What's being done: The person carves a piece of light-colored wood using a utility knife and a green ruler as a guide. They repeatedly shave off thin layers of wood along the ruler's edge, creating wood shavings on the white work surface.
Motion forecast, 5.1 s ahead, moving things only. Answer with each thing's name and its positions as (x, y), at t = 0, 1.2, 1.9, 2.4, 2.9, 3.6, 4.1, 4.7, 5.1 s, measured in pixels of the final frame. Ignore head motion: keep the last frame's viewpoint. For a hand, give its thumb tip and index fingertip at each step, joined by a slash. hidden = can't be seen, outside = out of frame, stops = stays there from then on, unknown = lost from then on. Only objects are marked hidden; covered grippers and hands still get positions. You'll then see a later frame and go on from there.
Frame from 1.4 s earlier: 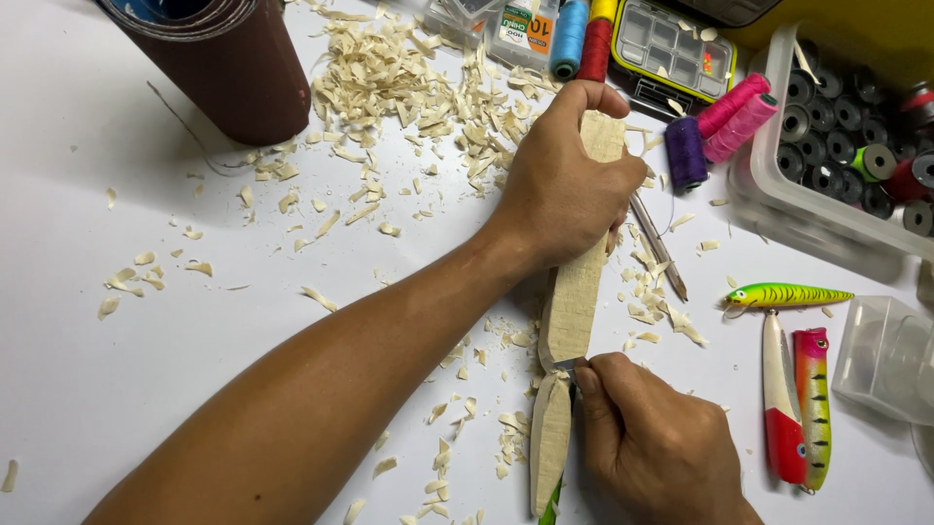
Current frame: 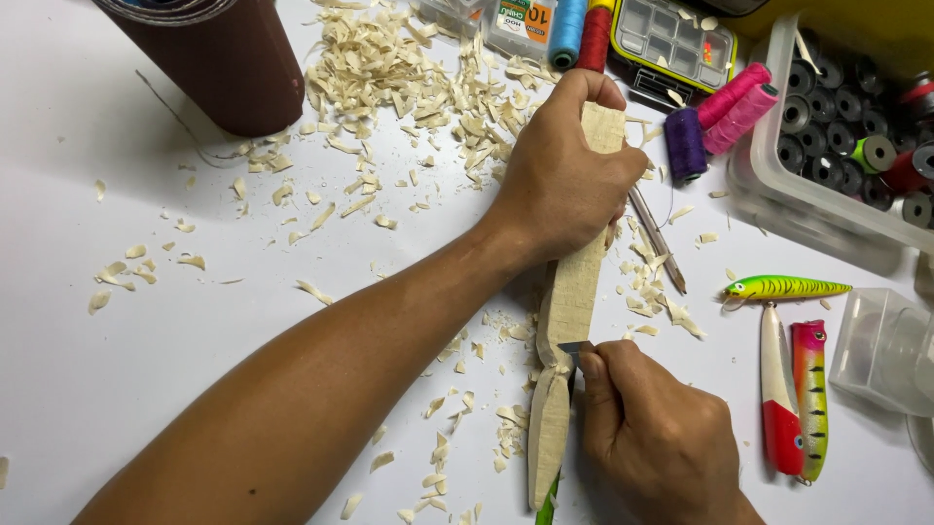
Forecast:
right hand: (591, 364)/(588, 367) (588, 366)/(593, 384) (589, 370)/(589, 373) (588, 364)/(594, 376) (587, 366)/(586, 374) (582, 370)/(597, 394) (592, 364)/(606, 388) (584, 369)/(602, 398) (583, 368)/(596, 397)

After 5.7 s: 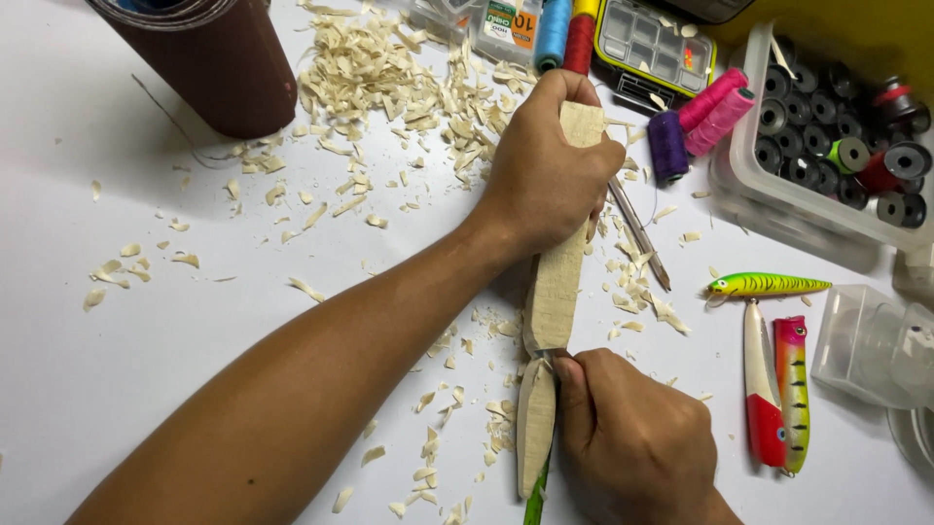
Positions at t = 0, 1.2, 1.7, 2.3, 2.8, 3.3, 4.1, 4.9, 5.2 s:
utility knife: (560, 356) (565, 346) (564, 347) (562, 349) (558, 353) (563, 354) (579, 391) (567, 379) (582, 368)
right hand: (563, 367)/(573, 386) (572, 359)/(590, 386) (568, 362)/(591, 396) (567, 365)/(582, 393) (568, 368)/(579, 399) (579, 364)/(581, 377) (589, 408)/(579, 345) (571, 392)/(575, 337) (605, 387)/(578, 343)

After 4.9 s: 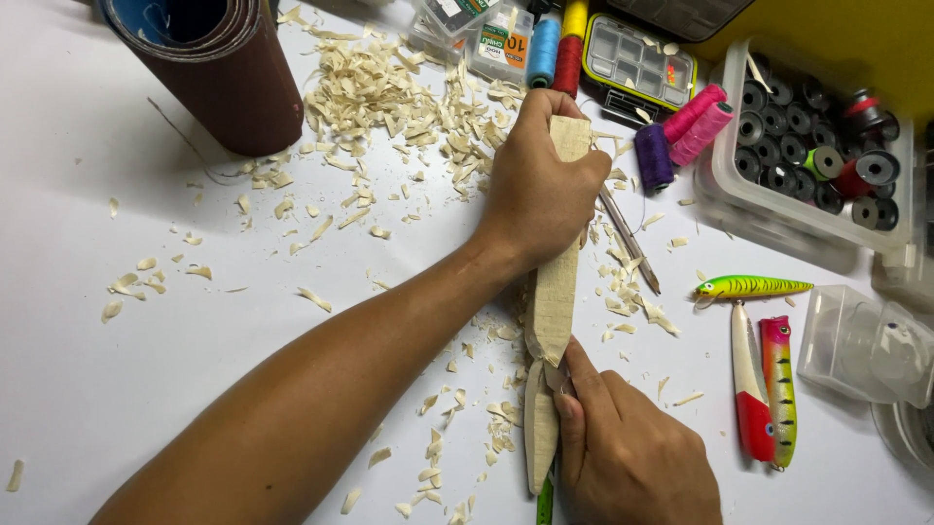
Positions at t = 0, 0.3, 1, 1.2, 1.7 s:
utility knife: (563, 382) (578, 371) (564, 384) (565, 386) (595, 343)
right hand: (567, 394)/(570, 342) (599, 389)/(573, 347) (570, 398)/(569, 345) (575, 400)/(565, 354) (592, 365)/(610, 303)

